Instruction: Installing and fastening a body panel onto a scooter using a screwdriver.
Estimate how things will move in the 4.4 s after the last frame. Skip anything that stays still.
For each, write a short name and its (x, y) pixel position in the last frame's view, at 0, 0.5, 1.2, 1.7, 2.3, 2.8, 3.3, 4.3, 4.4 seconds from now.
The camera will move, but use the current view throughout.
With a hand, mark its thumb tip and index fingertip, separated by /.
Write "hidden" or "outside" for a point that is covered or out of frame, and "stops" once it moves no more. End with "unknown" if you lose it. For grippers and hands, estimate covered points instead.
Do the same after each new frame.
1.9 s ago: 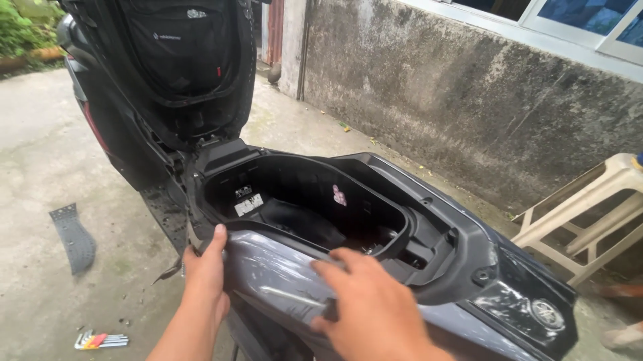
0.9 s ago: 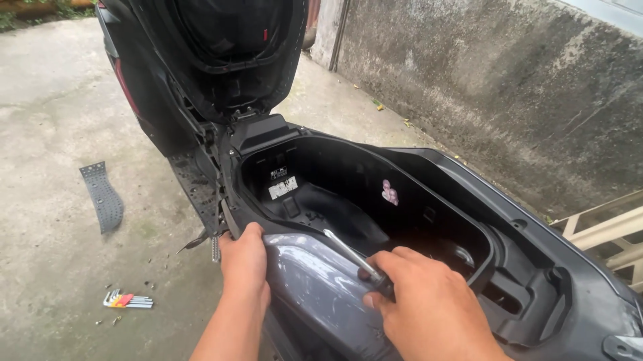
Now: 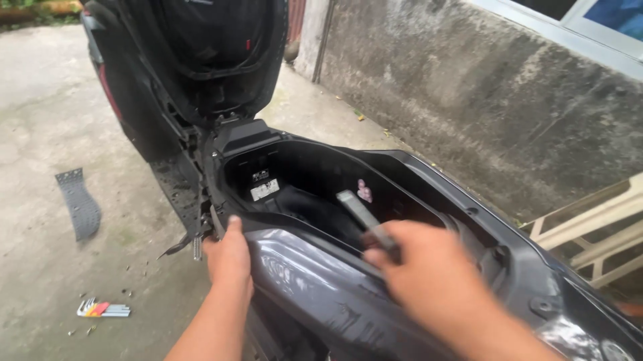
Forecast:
black-handled screwdriver: (374, 229) (597, 276) (621, 272) (610, 269) (599, 262) (508, 200) (474, 170) (428, 152) (428, 144)
gray scooter rear body panel: (337, 301) (367, 312) (383, 311) (377, 309) (365, 313) (367, 316) (361, 316) (323, 303) (319, 305)
left hand: (234, 219)/(212, 233) (265, 226)/(223, 256) (299, 238)/(250, 282) (313, 241)/(260, 272) (295, 244)/(221, 261) (309, 228)/(255, 227) (263, 212)/(215, 228) (250, 208)/(234, 225) (248, 207)/(233, 222)
right hand: (369, 258)/(374, 243) (558, 286)/(575, 281) (573, 281)/(574, 285) (566, 276)/(568, 278) (560, 271)/(568, 282) (488, 210)/(486, 207) (460, 177)/(460, 181) (414, 156)/(423, 164) (411, 154)/(418, 160)

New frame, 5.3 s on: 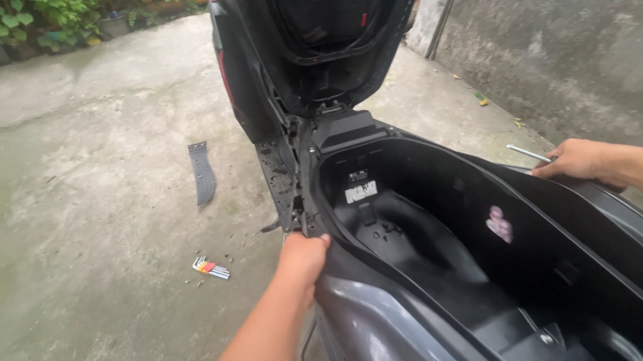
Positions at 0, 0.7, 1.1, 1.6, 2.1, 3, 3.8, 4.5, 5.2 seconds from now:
black-handled screwdriver: (545, 159) (528, 170) (551, 152) (616, 191) outside outside outside outside outside
gray scooter rear body panel: (387, 336) (386, 339) (410, 336) (433, 351) outside outside outside outside outside
left hand: (327, 235)/(323, 238) (318, 230)/(321, 230) (314, 226)/(325, 233) (349, 249)/(307, 263) outside/(347, 317) outside unknown
right hand: (533, 177)/(541, 176) (517, 180)/(532, 177) (530, 174)/(554, 174) (594, 193)/(615, 204) outside outside outside outside outside

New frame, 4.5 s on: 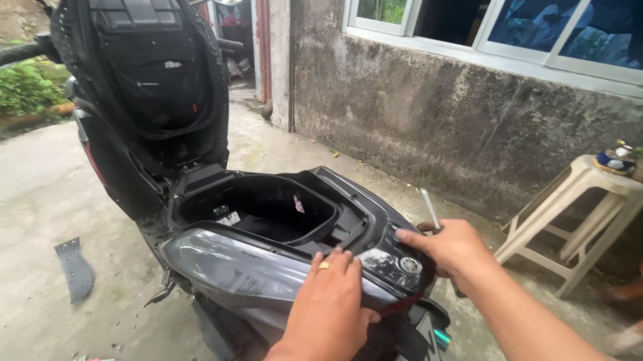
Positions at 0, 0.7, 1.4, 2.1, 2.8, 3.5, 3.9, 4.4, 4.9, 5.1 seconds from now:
black-handled screwdriver: (437, 227) (411, 239) (464, 277) (501, 326) (483, 316) (364, 272) (345, 250) (313, 266) (319, 285) (335, 265)
gray scooter rear body panel: (261, 276) (237, 264) (258, 261) (289, 268) (277, 276) (227, 289) (223, 277) (225, 271) (236, 268) (237, 267)
left hand: (372, 316)/(357, 256) (303, 282)/(287, 282) (361, 272)/(352, 252) (421, 290)/(401, 266) (373, 300)/(368, 277) (247, 324)/(242, 295) (257, 326)/(251, 309) (227, 306)/(242, 234) (231, 276)/(249, 238) (228, 281)/(248, 238)
right hand: (401, 234)/(419, 237) (368, 251)/(410, 244) (426, 258)/(434, 271) (482, 273)/(468, 296) (443, 289)/(446, 298) (348, 290)/(364, 269) (324, 266)/(341, 251) (286, 271)/(300, 273) (297, 285)/(312, 286) (310, 266)/(325, 272)

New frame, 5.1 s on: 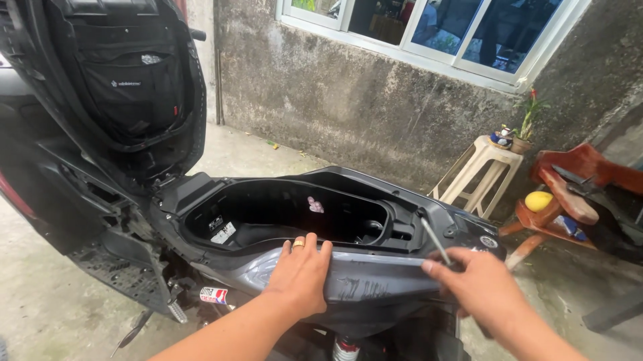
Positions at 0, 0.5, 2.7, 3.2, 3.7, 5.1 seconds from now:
black-handled screwdriver: (446, 259) (443, 252) hidden (329, 250) (534, 306) outside
gray scooter rear body panel: (360, 284) (355, 284) (343, 274) (378, 257) (446, 270) hidden
left hand: (317, 303)/(323, 253) (311, 285)/(288, 236) (211, 255)/(218, 260) (313, 224)/(318, 226) (454, 222)/(444, 210) outside

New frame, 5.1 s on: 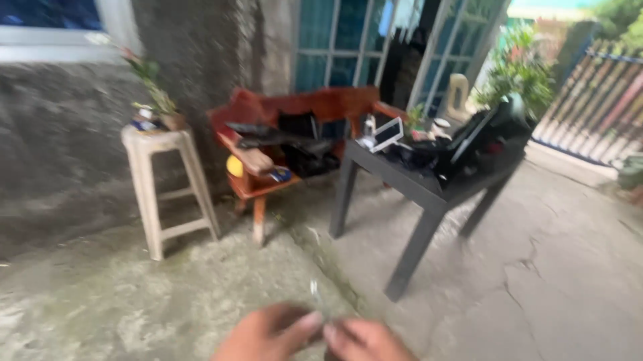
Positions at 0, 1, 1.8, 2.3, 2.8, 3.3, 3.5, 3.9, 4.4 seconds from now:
black-handled screwdriver: (321, 316) (348, 166) (320, 185) (274, 201) (176, 160) outside outside hidden hidden
left hand: (305, 350)/(306, 345) (346, 155)/(344, 159) (322, 187)/(317, 189) (278, 203)/(272, 207) (158, 147)/(159, 155) outside outside unknown
right hand: (331, 332)/(320, 340) (415, 153)/(412, 155) unknown

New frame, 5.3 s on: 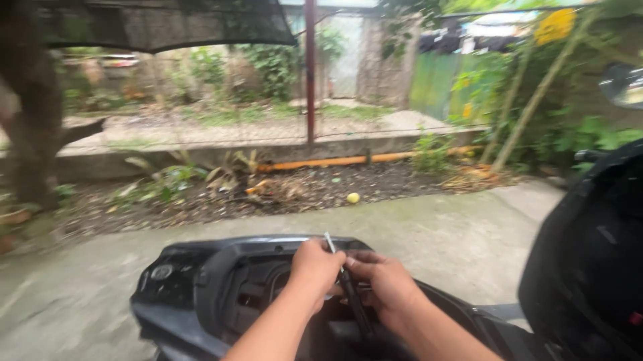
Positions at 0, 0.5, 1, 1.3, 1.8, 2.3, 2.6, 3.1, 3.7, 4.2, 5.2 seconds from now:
black-handled screwdriver: (347, 284) (352, 311) (333, 348) (332, 352) (340, 348) (301, 330) (300, 326) (300, 321) (285, 300) (301, 278) (217, 253)
gray scooter rear body panel: (191, 336) (191, 336) (191, 336) (191, 336) (191, 336) (191, 336) (191, 336) (191, 336) (191, 336) (191, 336) outside
small silver screw: (335, 293) (344, 280) (275, 273) (301, 301) (309, 297) (230, 274) (222, 272) (222, 271) (221, 275) (221, 275) hidden
left hand: (343, 257)/(342, 257) (338, 284)/(337, 285) (322, 325)/(323, 326) (322, 327)/(324, 328) (326, 317)/(329, 321) (281, 307)/(283, 308) (280, 304)/(282, 303) (281, 297)/(285, 301) (264, 284)/(267, 278) (280, 261)/(282, 264) (186, 278)/(139, 271)
right hand: (350, 261)/(341, 260) (349, 277)/(343, 276) (285, 279)/(280, 276) (309, 300)/(303, 298) (313, 296)/(306, 296) (233, 274)/(227, 269) (227, 269)/(221, 266) (223, 273)/(228, 264) (242, 260)/(245, 267) (314, 295)/(307, 284) (207, 271)/(218, 271)

